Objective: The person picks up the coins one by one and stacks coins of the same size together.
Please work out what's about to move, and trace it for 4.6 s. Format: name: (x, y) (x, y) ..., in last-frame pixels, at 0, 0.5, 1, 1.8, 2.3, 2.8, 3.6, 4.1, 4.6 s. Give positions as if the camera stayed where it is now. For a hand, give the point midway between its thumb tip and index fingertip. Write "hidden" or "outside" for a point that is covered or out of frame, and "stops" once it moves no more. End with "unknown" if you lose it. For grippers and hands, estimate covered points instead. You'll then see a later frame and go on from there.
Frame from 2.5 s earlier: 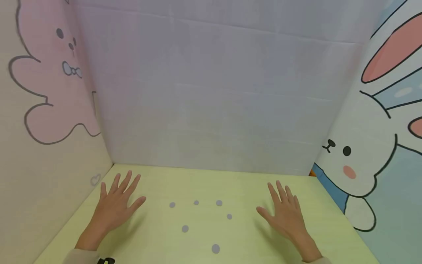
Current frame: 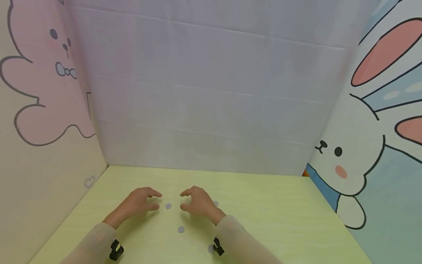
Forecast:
large silver coin: (168, 206) (168, 206) (168, 206) (168, 209) (167, 212) (165, 216) (160, 225) (158, 229) (156, 233)
left hand: (159, 202) (161, 206) (164, 208) (165, 209) (165, 212) (163, 216) (159, 225) (156, 230) (154, 233)
right hand: (180, 201) (175, 205) (173, 207) (171, 209) (169, 212) (167, 216) (163, 225) (160, 229) (158, 232)

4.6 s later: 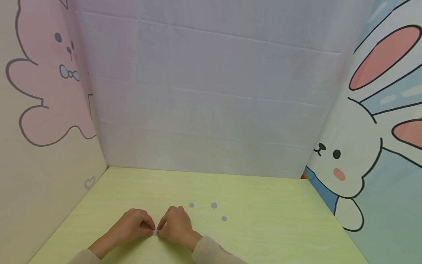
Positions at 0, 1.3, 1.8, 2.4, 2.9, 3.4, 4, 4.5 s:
large silver coin: (180, 231) (180, 231) (180, 231) (180, 231) (179, 231) (179, 231) (174, 230) (163, 231)
right hand: (157, 232) (184, 226) (181, 233) (179, 232) (179, 233) (179, 232) (174, 231) (164, 232)

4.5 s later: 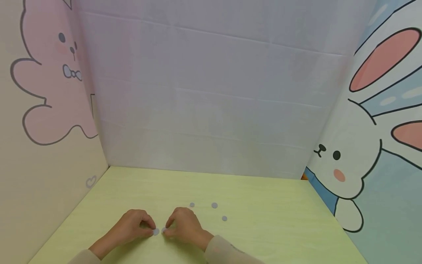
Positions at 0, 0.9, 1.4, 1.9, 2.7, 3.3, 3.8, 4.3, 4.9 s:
large silver coin: (164, 230) (156, 231) stops
right hand: (164, 231) (156, 231) (155, 231) (157, 231) (157, 232) (157, 232) (161, 231) (180, 213) (191, 203)

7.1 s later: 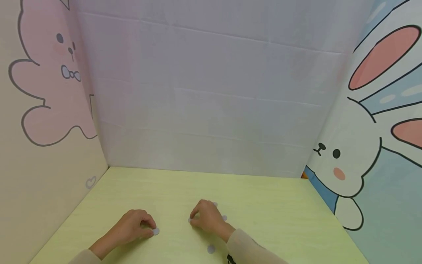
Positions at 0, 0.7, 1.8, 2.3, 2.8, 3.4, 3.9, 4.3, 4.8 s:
small silver coin: (190, 220) (184, 229) stops
left hand: (154, 232) (154, 232) (153, 233) (153, 233) (153, 232) (157, 229) (168, 228) (175, 231) (179, 231)
right hand: (189, 221) (183, 230) stops

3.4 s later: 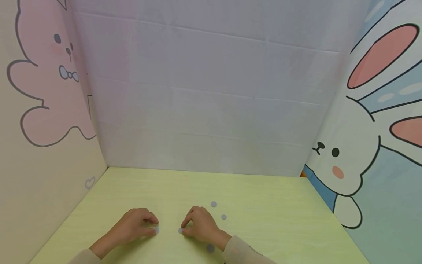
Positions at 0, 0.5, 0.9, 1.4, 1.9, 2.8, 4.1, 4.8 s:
left hand: (157, 229) (168, 228) (174, 231) (179, 231) stops
right hand: (180, 232) (180, 232) (181, 231) (182, 231) (182, 231) (208, 215) (222, 215) (222, 217)

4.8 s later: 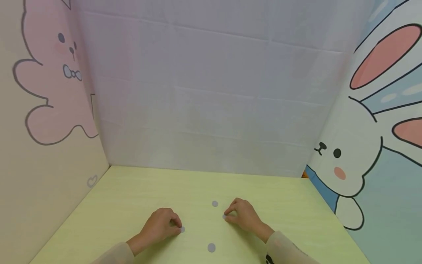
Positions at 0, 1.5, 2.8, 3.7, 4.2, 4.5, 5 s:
small silver coin: (224, 216) (221, 218) (200, 224) (187, 228) stops
right hand: (223, 217) (219, 219) (199, 225) (187, 229) stops

